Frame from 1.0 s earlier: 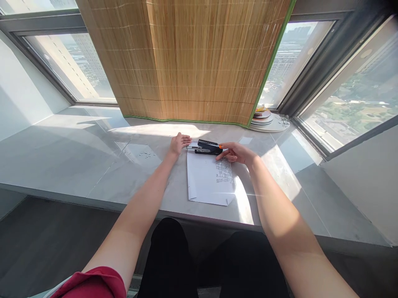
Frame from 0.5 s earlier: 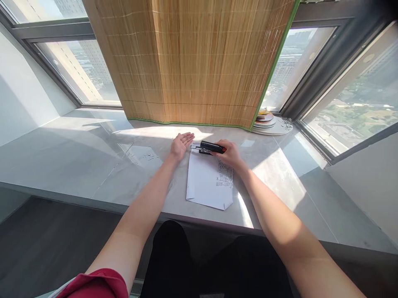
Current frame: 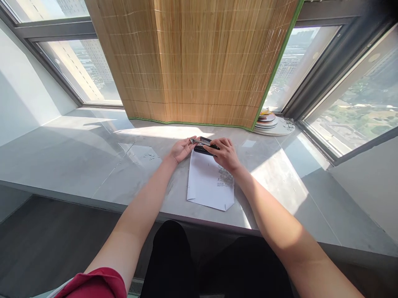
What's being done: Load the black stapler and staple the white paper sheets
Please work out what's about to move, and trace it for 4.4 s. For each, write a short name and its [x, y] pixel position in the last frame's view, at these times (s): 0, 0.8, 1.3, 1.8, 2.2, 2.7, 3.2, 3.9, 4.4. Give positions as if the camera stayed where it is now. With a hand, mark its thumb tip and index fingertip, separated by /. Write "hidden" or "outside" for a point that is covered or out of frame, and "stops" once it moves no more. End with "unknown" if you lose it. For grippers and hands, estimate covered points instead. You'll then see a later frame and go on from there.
black stapler: [205, 147] [209, 158] [210, 155] [216, 153] [215, 156] [215, 156] [215, 156] [220, 148] [221, 148]
small strip of staples: hidden hidden hidden hidden [207, 139] [208, 143] [226, 144] [247, 145] [247, 145]
left hand: [190, 138]/[196, 135] [193, 134]/[193, 134] [200, 139]/[199, 138] [205, 147]/[201, 148] [206, 142]/[204, 134] [209, 144]/[206, 141] [181, 146]/[183, 145] [196, 138]/[199, 136] [203, 148]/[203, 145]
right hand: [215, 149]/[201, 148] [210, 164]/[210, 159] [209, 160]/[209, 154] [214, 157]/[214, 152] [213, 149]/[211, 141] [210, 145]/[203, 144] [248, 149]/[245, 146] [215, 151]/[217, 144] [216, 151]/[216, 145]

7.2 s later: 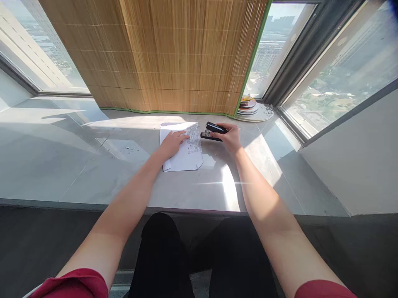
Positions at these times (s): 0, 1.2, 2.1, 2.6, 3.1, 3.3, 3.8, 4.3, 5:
black stapler: [215, 132] [203, 143] [194, 145] [192, 147] [189, 149] [188, 150] [186, 151] [196, 145] [191, 133]
white paper sheets: [182, 148] [177, 143] [179, 144] [178, 145] [176, 145] [175, 145] [175, 145] [180, 143] [190, 153]
left hand: [183, 140]/[189, 138] [200, 153]/[200, 143] [199, 154]/[200, 140] [200, 155]/[202, 139] [200, 156]/[202, 139] [201, 156]/[201, 137] [199, 157]/[198, 135] [199, 156]/[197, 135] [173, 123]/[174, 140]
right hand: [209, 133]/[212, 127] [198, 146]/[200, 143] [191, 136]/[197, 148] [192, 137]/[198, 147] [194, 139]/[199, 148] [194, 140]/[199, 148] [194, 141]/[197, 149] [194, 140]/[198, 144] [190, 135]/[197, 139]

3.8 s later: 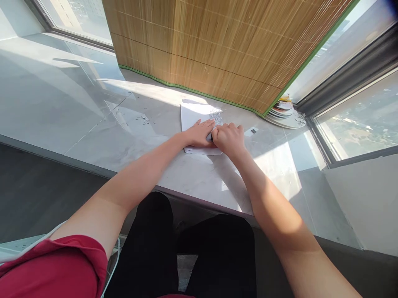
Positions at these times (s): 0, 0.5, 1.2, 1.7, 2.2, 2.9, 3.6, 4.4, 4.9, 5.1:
black stapler: [212, 136] [234, 132] [230, 116] [251, 150] [194, 146] [194, 146] [194, 146] [215, 161] [218, 158] [220, 159]
white paper sheets: [201, 127] [210, 125] [219, 140] [241, 168] [193, 159] [193, 159] [193, 159] [210, 164] [208, 160] [209, 158]
left hand: [218, 147]/[222, 124] [219, 146]/[220, 123] [204, 101]/[197, 121] [201, 106]/[195, 121] [200, 105]/[195, 121] [145, 126]/[145, 134] [144, 125]/[143, 133] [190, 155]/[191, 144] [189, 156]/[189, 138] [189, 156]/[188, 138]
right hand: [216, 129]/[216, 138] [219, 127]/[220, 133] [214, 121]/[221, 127] [226, 155]/[230, 155] [251, 132]/[252, 127] [195, 117]/[202, 111] [209, 123]/[219, 115] [220, 134]/[216, 139] [214, 151]/[217, 141] [227, 141]/[222, 141]

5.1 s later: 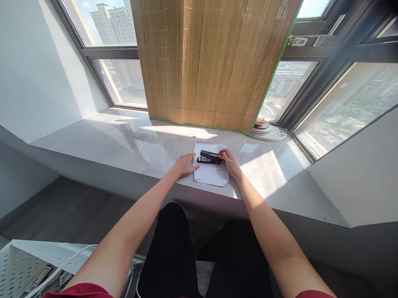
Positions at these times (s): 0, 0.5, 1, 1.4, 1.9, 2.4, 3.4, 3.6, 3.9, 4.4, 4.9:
black stapler: [210, 157] [208, 156] [208, 156] [208, 160] [210, 162] [208, 163] [218, 158] stops
left hand: [198, 167]/[196, 155] [198, 166]/[193, 150] [198, 165]/[194, 152] [195, 163]/[196, 158] [192, 160]/[195, 155] [190, 155]/[196, 155] [208, 162]/[204, 161] [209, 163]/[206, 162] [207, 159]/[203, 161] [205, 159]/[203, 164] [193, 140]/[195, 138]
right hand: [221, 153]/[219, 154] [220, 155]/[216, 154] [214, 162]/[214, 158] [213, 166]/[213, 160] [216, 167]/[208, 159] [217, 166]/[203, 159] [205, 166]/[204, 166] [206, 166]/[204, 167] [225, 151]/[224, 151] [241, 149]/[240, 149] [242, 144]/[240, 143]

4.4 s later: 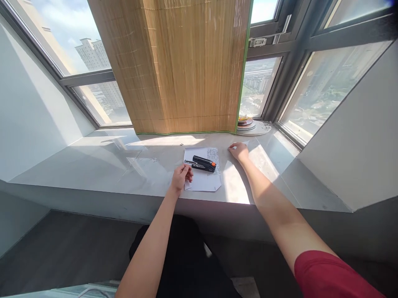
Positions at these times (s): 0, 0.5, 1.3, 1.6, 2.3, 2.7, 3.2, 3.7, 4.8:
black stapler: [203, 164] [203, 164] [204, 155] [210, 148] [209, 151] [209, 151] [213, 150] [208, 154] [218, 149]
white paper sheets: [202, 171] [202, 171] [202, 171] [202, 171] [202, 171] [202, 171] [202, 171] [202, 171] [198, 162]
small strip of staples: [182, 144] [181, 146] hidden hidden [199, 153] hidden hidden hidden hidden
left hand: [191, 167]/[191, 172] [180, 149]/[182, 147] [179, 142]/[182, 142] [190, 145]/[192, 143] [200, 154]/[201, 152] [202, 156]/[202, 156] [201, 156]/[201, 156] [205, 159]/[204, 155] [181, 145]/[179, 146]
right hand: [229, 150]/[229, 151] [229, 145]/[227, 144] [206, 160]/[203, 156] [213, 152]/[212, 147] [211, 155]/[209, 150] [211, 156]/[209, 151] [214, 154]/[213, 150] [209, 156]/[208, 154] [221, 151]/[220, 147]

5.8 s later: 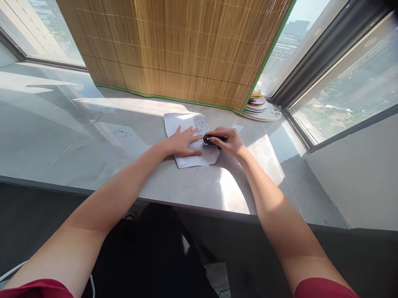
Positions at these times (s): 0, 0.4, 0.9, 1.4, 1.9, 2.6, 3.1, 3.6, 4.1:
black stapler: [213, 140] [211, 140] [209, 140] [207, 141] [212, 140] [204, 139] [232, 159] [226, 158] [226, 158]
white paper sheets: [190, 140] [190, 138] [189, 138] [189, 138] [188, 138] [194, 158] [216, 168] [209, 166] [209, 166]
left hand: [202, 156]/[205, 140] [202, 153]/[206, 144] [202, 152]/[205, 144] [201, 152]/[208, 140] [200, 151]/[203, 135] [178, 118]/[180, 123] [175, 119]/[176, 124] [150, 98]/[146, 111] [94, 94]/[105, 110]
right hand: [209, 137]/[204, 136] [208, 138]/[202, 137] [207, 138]/[200, 137] [206, 140]/[199, 141] [209, 145]/[203, 135] [202, 142]/[201, 138] [227, 157]/[234, 151] [206, 132]/[211, 124] [158, 125]/[164, 112]

